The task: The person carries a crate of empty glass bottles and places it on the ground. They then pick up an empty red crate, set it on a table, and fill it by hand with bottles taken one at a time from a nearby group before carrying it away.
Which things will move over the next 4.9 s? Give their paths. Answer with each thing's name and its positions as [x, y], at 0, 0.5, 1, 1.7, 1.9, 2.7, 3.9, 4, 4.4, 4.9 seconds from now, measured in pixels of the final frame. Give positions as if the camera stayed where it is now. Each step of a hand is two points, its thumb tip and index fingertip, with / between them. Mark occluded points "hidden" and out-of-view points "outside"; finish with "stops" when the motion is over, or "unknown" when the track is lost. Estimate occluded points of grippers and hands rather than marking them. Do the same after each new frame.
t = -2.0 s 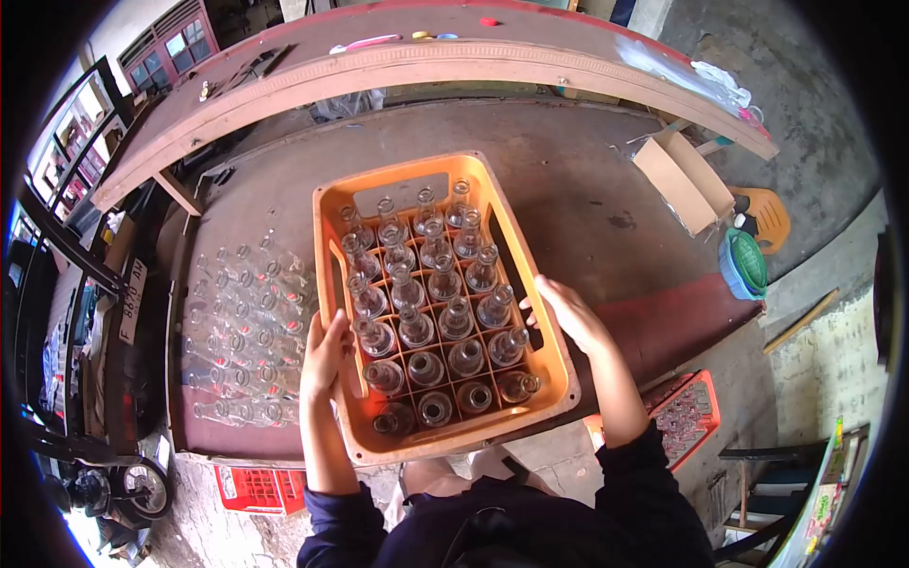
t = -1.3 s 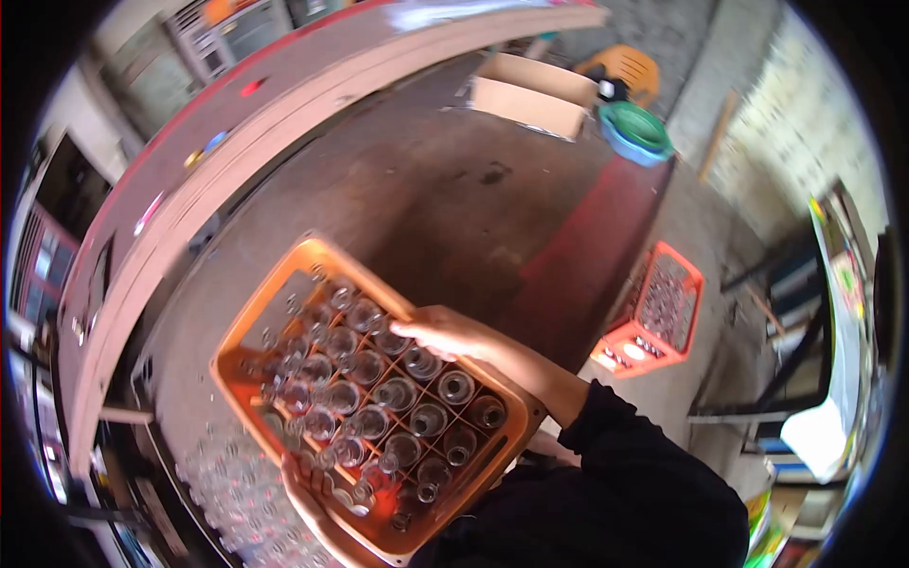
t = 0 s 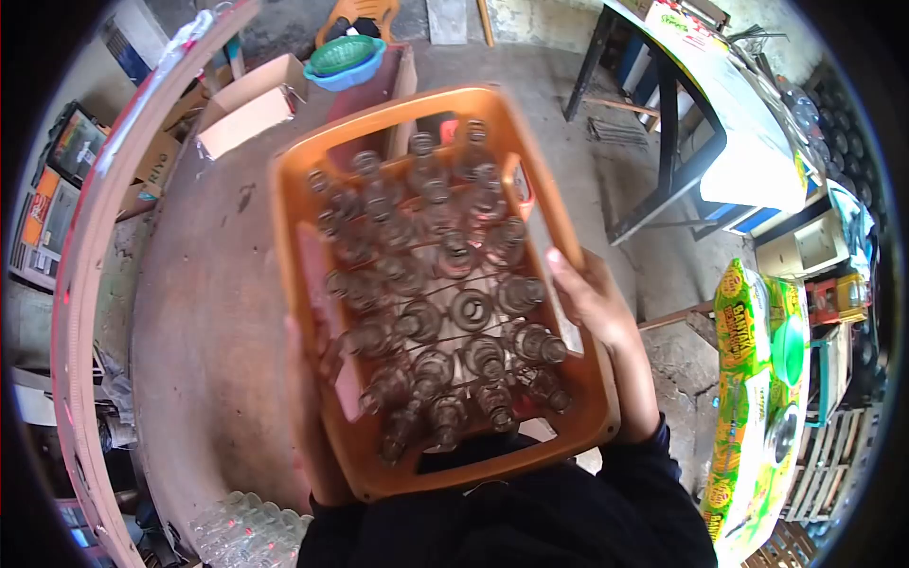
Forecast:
orange crate of empty glass bottles: [443, 291] [549, 307] [493, 299] [477, 295] [478, 297] [470, 293] stops
left hand: [283, 315]/[322, 315] [470, 295]/[482, 312] [440, 292]/[449, 310] [434, 292]/[446, 304] [435, 292]/[446, 305] [446, 299]/[433, 303] outside/[370, 564] outside outside outside
right hand: [547, 257]/[541, 269] [607, 325]/[608, 340] [531, 307]/[536, 320] [508, 297]/[511, 308] [508, 297]/[512, 308] [512, 310]/[530, 304] [349, 516]/[347, 511] [355, 539]/[345, 546] outside outside

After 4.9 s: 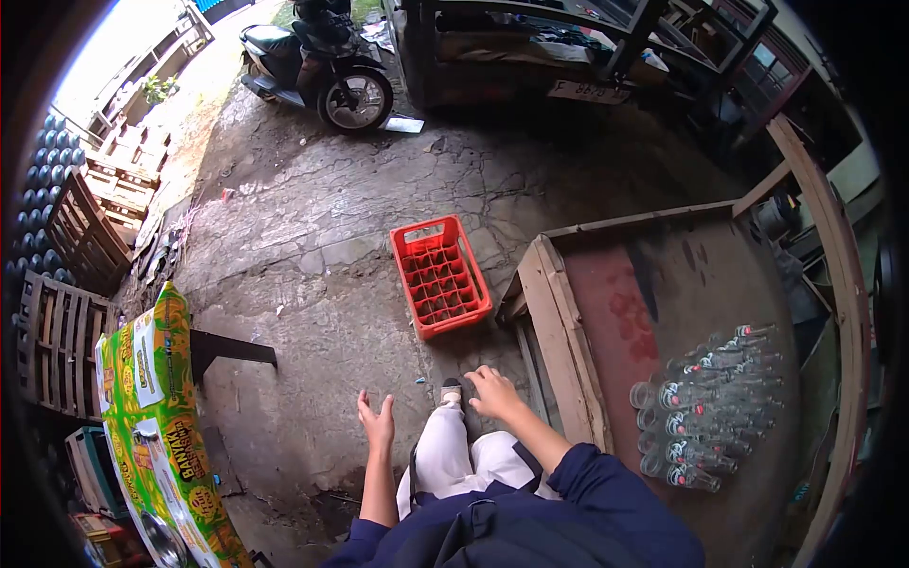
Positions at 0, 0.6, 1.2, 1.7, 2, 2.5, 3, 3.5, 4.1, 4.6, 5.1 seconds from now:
red plastic crate: [440, 277] [440, 277] [412, 287] [358, 189] [510, 130] [711, 201] [707, 246] [699, 258] [698, 269] [731, 265] [706, 267]
clear glass bottle: hidden hidden hidden hidden hidden hidden hidden hidden hidden [729, 381] [702, 393]
left hand: [391, 397]/[363, 390] [393, 414]/[373, 412] [393, 399]/[359, 385] [403, 376]/[269, 295] [555, 388]/[434, 310] [612, 326]/[605, 243] [594, 343]/[607, 285] [586, 345]/[600, 297] [583, 346]/[600, 300] [618, 234]/[622, 233] [632, 186]/[646, 179]
right hand: [474, 402]/[470, 375] [464, 331]/[459, 311] [406, 268]/[405, 257] [373, 78]/[373, 49] unknown

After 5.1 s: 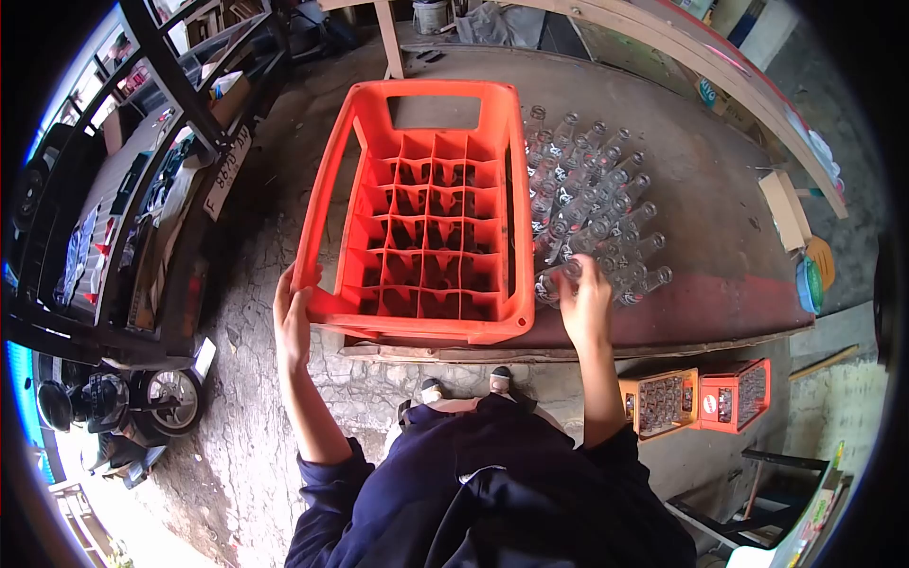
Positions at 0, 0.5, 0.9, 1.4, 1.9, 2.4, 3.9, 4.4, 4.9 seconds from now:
red plastic crate: [423, 216] [409, 220] [402, 216] [409, 215] [418, 221] [420, 219] [412, 215] [425, 215] [416, 216]
clear glass bottle: [558, 280] [491, 239] [327, 287] [331, 293] [350, 296] stops
clear glass bottle: hidden hidden hidden hidden [576, 288] [583, 287] [394, 298] stops
clear glass bottle: hidden hidden hidden hidden hidden hidden [613, 265] [618, 284] [653, 292]
right hand: [561, 272]/[576, 258] [576, 219]/[607, 146] [317, 279]/[314, 257] [345, 297]/[334, 284] [588, 263]/[603, 221] [595, 279]/[608, 262] [404, 284]/[384, 257] [625, 271]/[650, 264] [742, 271]/[742, 249]

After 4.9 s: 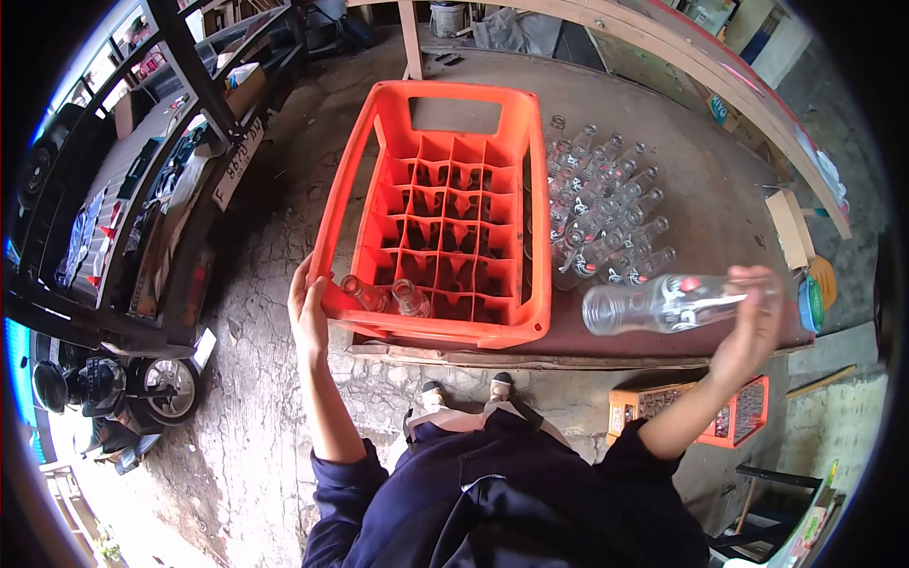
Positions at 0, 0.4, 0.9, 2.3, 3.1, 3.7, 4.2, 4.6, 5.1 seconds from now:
clear glass bottle: [670, 304] [459, 273] [451, 274] [453, 306] stops
clear glass bottle: [650, 299] [650, 299] [650, 299] [640, 302] [519, 263] [493, 308] stops
clear glass bottle: hidden hidden hidden hidden hidden hidden [571, 249] [574, 254] [609, 152]
right hand: [754, 288]/[754, 266] [462, 251]/[472, 214] [447, 250]/[452, 220] [657, 285]/[667, 282] [518, 246]/[529, 226] [514, 309]/[495, 294] [582, 250]/[598, 221] [580, 257]/[588, 238] [752, 144]/[737, 103]

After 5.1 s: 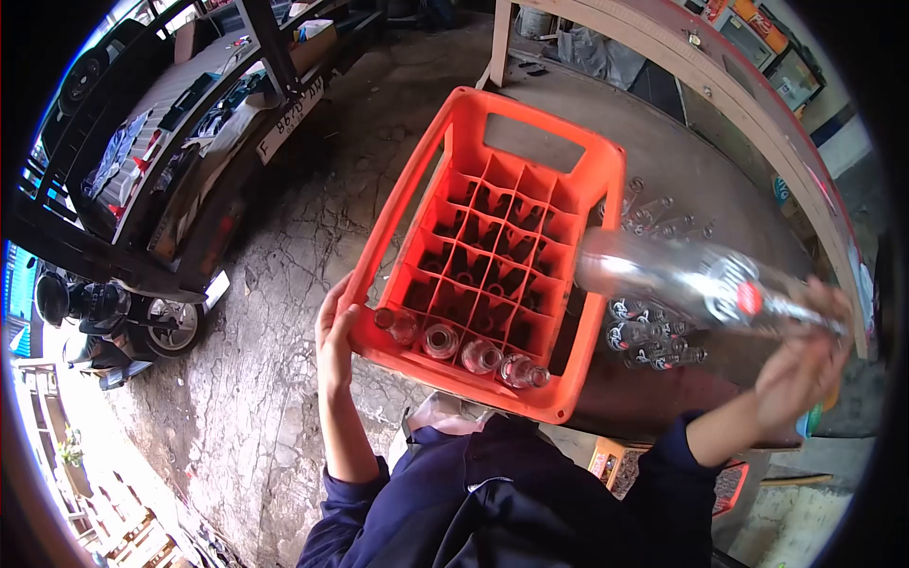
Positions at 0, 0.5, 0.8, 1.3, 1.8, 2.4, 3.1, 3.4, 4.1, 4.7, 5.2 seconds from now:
red plastic crate: [486, 256] [473, 241] [471, 245] [494, 256] [501, 255] [498, 256] [491, 253] [495, 254] stops
clear glass bottle: [696, 284] [409, 266] [409, 280] stops
clear glass bottle: hidden hidden hidden [626, 335] [626, 335] [689, 371] [464, 288] [459, 296] stops
clear glass bottle: hidden hidden hidden hidden hidden hidden hidden hidden [656, 352] [680, 371] [537, 302]
left hand: [356, 307]/[353, 275] [357, 305]/[355, 271] [356, 307]/[355, 271] [355, 305]/[353, 273] [351, 289]/[356, 270] [355, 270]/[361, 259] stops
right hand: [825, 348]/[832, 288] [410, 269]/[407, 230] [404, 285]/[399, 263] [631, 251]/[633, 210] [650, 335]/[675, 320] [742, 379]/[767, 361] [462, 289]/[467, 256] [458, 303]/[460, 281] [672, 349]/[698, 344] [732, 371]/[750, 359] [558, 301]/[580, 258]

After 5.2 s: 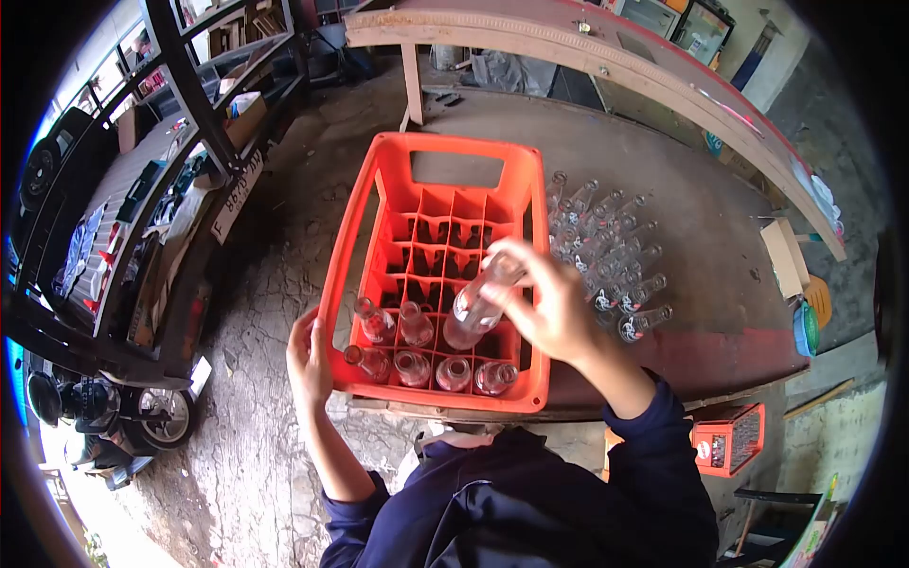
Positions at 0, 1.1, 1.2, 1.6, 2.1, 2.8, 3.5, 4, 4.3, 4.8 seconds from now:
clear glass bottle: [480, 302] [456, 329] stops
clear glass bottle: [642, 324] [642, 324] [642, 324] [638, 326] [702, 338] [502, 315] [497, 334] stops
clear glass bottle: hidden hidden hidden hidden hidden hidden hidden [561, 279] [588, 299] [511, 228]
right hand: [487, 291]/[496, 249] [667, 310]/[695, 296] [659, 322]/[689, 309] [649, 316]/[655, 312] [768, 336]/[755, 307] [495, 311]/[503, 285] [540, 299]/[550, 272] [553, 271]/[568, 259] [604, 282]/[618, 272] [551, 137]/[561, 106]

